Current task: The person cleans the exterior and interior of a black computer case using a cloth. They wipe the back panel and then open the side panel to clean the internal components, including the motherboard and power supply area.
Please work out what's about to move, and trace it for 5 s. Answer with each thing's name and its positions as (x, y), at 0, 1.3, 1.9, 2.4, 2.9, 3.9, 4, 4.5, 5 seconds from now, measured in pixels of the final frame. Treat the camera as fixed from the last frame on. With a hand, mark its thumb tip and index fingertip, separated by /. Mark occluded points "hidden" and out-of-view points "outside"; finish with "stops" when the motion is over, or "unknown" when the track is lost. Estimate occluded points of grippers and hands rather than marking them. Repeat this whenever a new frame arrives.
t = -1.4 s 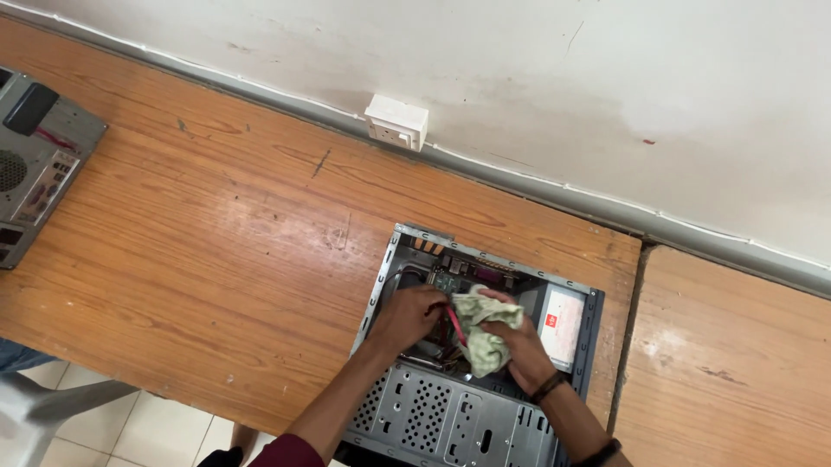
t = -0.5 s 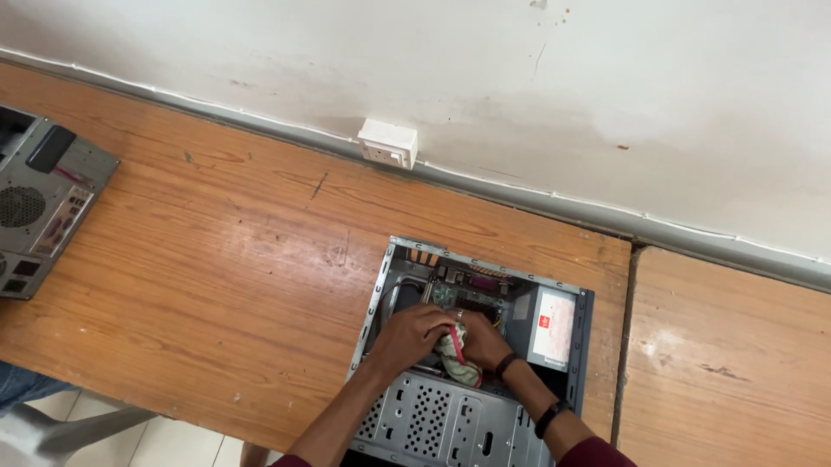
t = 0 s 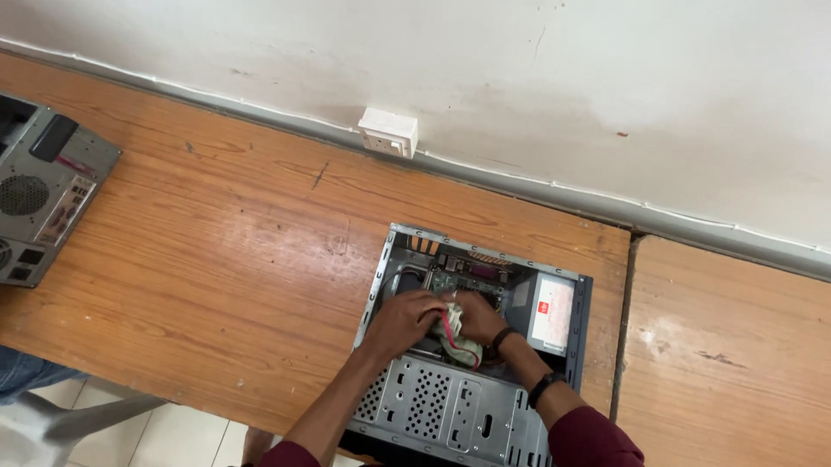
pale green cloth: (454, 335) (462, 320) (462, 312) (459, 326) (456, 331) (453, 335) (452, 336) (445, 334) (444, 334)
red flat cable: (448, 328) (467, 327) (472, 320) (475, 328) (468, 337) (472, 354) (471, 353) (464, 351) (461, 353)
left hand: (439, 315)/(445, 306) (435, 328)/(441, 318) (433, 336)/(437, 324) (428, 335)/(434, 323) (430, 322)/(433, 324) (428, 322)/(438, 320) (433, 323)/(438, 322) (437, 324)/(439, 325) (440, 326)/(439, 322)
right hand: (449, 324)/(437, 310) (452, 311)/(453, 299) (458, 302)/(461, 293) (453, 313)/(457, 306) (455, 323)/(462, 314) (449, 331)/(453, 323) (447, 331)/(452, 324) stops

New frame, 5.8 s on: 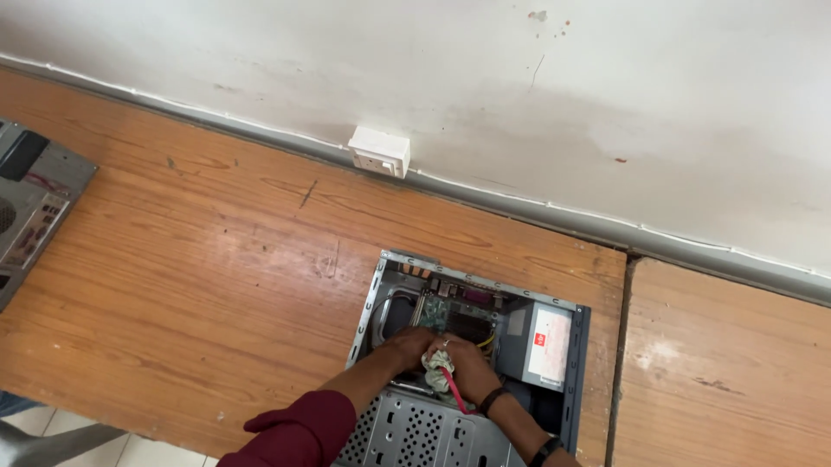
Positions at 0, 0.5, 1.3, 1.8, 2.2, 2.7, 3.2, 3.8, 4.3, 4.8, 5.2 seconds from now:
pale green cloth: (438, 370) (459, 369) (460, 354) (454, 363) (464, 360) (451, 379) (455, 379) (456, 379) (455, 380) (463, 370) (446, 369)
red flat cable: (453, 387) (469, 383) (453, 360) (470, 399) (455, 368) (455, 378) (460, 381) (459, 384) (457, 386) (457, 377) (462, 384)
left hand: (423, 359)/(426, 359) (419, 359)/(442, 341) (435, 358)/(436, 341) (435, 340)/(437, 337) (441, 362)/(438, 354) (431, 363)/(437, 355) (437, 371)/(437, 360) (435, 372)/(438, 364) (436, 377)/(436, 367) (438, 355)/(439, 352) (426, 359)/(433, 352)
right hand: (442, 363)/(431, 357) (452, 370)/(449, 351) (452, 352)/(449, 333) (455, 365)/(445, 358) (456, 357)/(455, 340) (457, 350)/(449, 341) (452, 348)/(451, 340) (454, 352)/(449, 340) (457, 355)/(451, 342) (450, 360)/(447, 343) (442, 356)/(439, 355)

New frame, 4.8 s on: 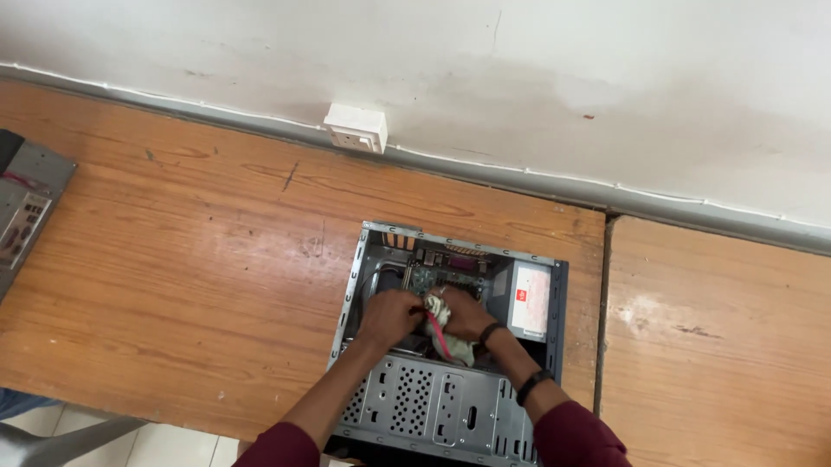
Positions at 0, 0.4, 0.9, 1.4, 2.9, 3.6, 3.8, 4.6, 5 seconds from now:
pale green cloth: (445, 331) (430, 333) (444, 307) (436, 319) (427, 300) (425, 330) (448, 339) (439, 327) (443, 326)
red flat cable: (439, 336) (440, 343) (447, 317) (434, 304) (427, 311) (440, 337) (444, 346) (419, 340) (401, 335)
left hand: (419, 317)/(420, 314) (407, 320)/(413, 313) (425, 312)/(433, 299) (423, 290)/(426, 284) (416, 304)/(414, 293) (415, 300)/(420, 296) (419, 302)/(422, 298) (423, 296)/(428, 285) (390, 342)/(355, 314)
right hand: (433, 323)/(429, 308) (425, 321)/(422, 320) (437, 306)/(440, 292) (427, 317)/(430, 293) (419, 314)/(421, 293) (427, 344)/(421, 338) (435, 356)/(436, 337) (425, 348)/(433, 317) (434, 342)/(434, 334)

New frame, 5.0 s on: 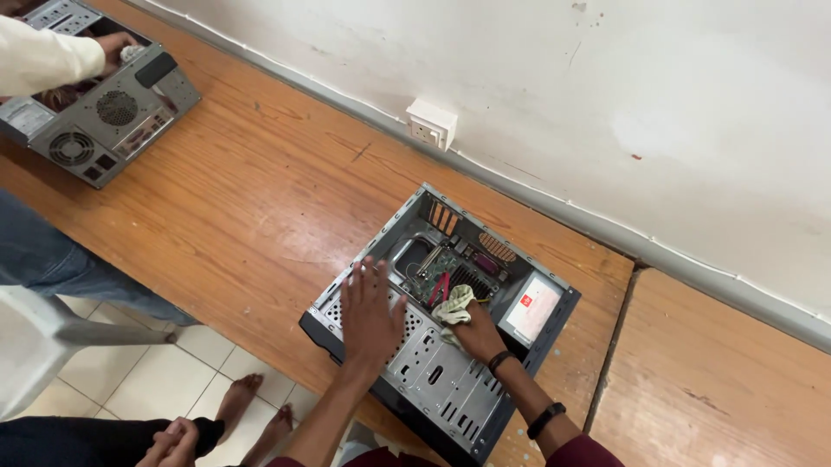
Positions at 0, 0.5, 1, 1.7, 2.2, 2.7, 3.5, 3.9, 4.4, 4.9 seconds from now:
pale green cloth: (454, 306) (437, 321) (399, 313) (418, 290) (416, 286) (418, 290) (415, 290) (426, 281) (426, 288) (419, 299)
open black computer case: (439, 324) (426, 325) (388, 310) (381, 301) stops
red flat cable: (441, 287) (441, 287) (441, 287) (441, 287) (441, 287) (441, 287) (441, 287) (398, 276) (407, 271) (426, 276)
left hand: (403, 295)/(380, 261) (390, 278)/(388, 238) (376, 254)/(392, 219) (381, 309)/(387, 287) (381, 295)/(388, 295) (385, 297)/(394, 292) (379, 298)/(391, 295) (383, 301)/(394, 297) (410, 272)/(410, 264) (429, 285)/(418, 282)
right hand: (442, 317)/(444, 313) (420, 325)/(420, 313) (381, 305)/(390, 306) (412, 286)/(416, 278) (397, 284)/(404, 274) (404, 285)/(414, 280) (404, 288)/(413, 280) (429, 271)/(434, 264) (410, 285)/(423, 271) (399, 292)/(412, 282)

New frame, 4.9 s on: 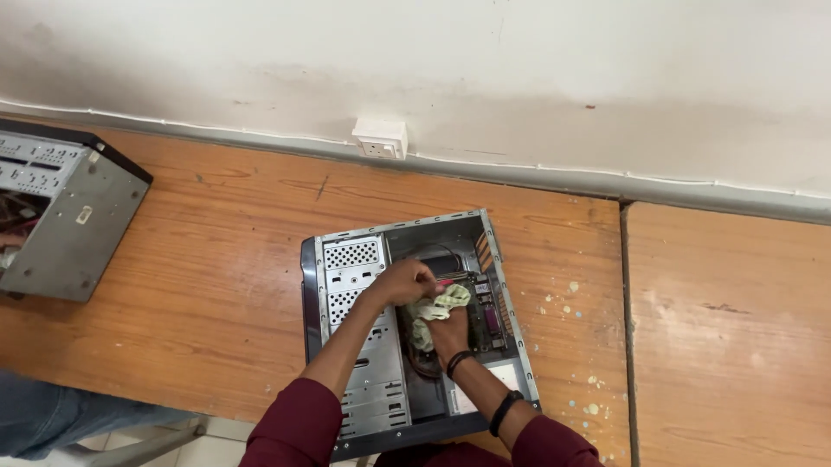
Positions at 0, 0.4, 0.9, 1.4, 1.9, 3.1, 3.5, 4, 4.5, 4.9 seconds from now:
pale green cloth: (439, 307) (412, 317) (409, 325) (426, 314) (447, 302) (443, 307) (442, 307) (431, 309) (437, 308) (428, 305)
red flat cable: (441, 285) (442, 283) (435, 276) (440, 259) (448, 294) (433, 312) (431, 317) (422, 324) (405, 344) (391, 361)
left hand: (444, 291)/(432, 292) (444, 287)/(433, 296) (432, 293)/(414, 295) (403, 286)/(406, 284) (408, 310)/(413, 293) (425, 332)/(424, 330) (433, 323)/(429, 321) (428, 338)/(426, 338) (419, 339)/(421, 328) (420, 338)/(423, 340)
right hand: (418, 308)/(426, 294) (399, 337)/(403, 334) (392, 340)/(393, 325) (409, 314)/(413, 303) (446, 297)/(450, 290) (440, 297)/(457, 298) (441, 304)/(437, 301) (431, 297)/(429, 299) (431, 323)/(439, 308) (428, 307)/(428, 297)

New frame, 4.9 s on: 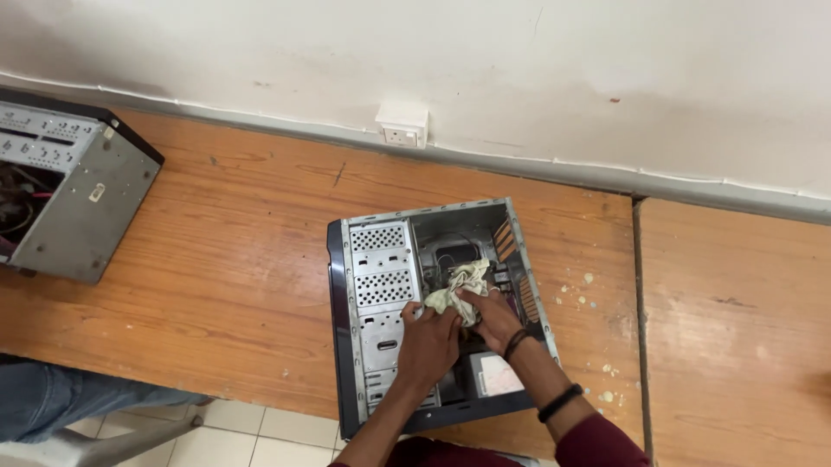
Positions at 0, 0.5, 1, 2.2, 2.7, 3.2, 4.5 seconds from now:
pale green cloth: (458, 291) (455, 287) (458, 285) (454, 289) (452, 282) (461, 275) (443, 280)
red flat cable: (462, 330) (456, 328) hidden (457, 325) (455, 313) hidden (432, 258)
left hand: (457, 321)/(458, 323) (453, 331)/(453, 328) (453, 330)/(456, 324) (457, 339)/(453, 339) (454, 336)/(450, 340) (440, 273)/(441, 278) (429, 246)/(433, 255)
right hand: (459, 292)/(457, 283) (458, 286)/(467, 279) (458, 286)/(463, 274) (452, 292)/(455, 282) (447, 289)/(456, 277) (463, 302)/(469, 267) (437, 287)/(440, 272)

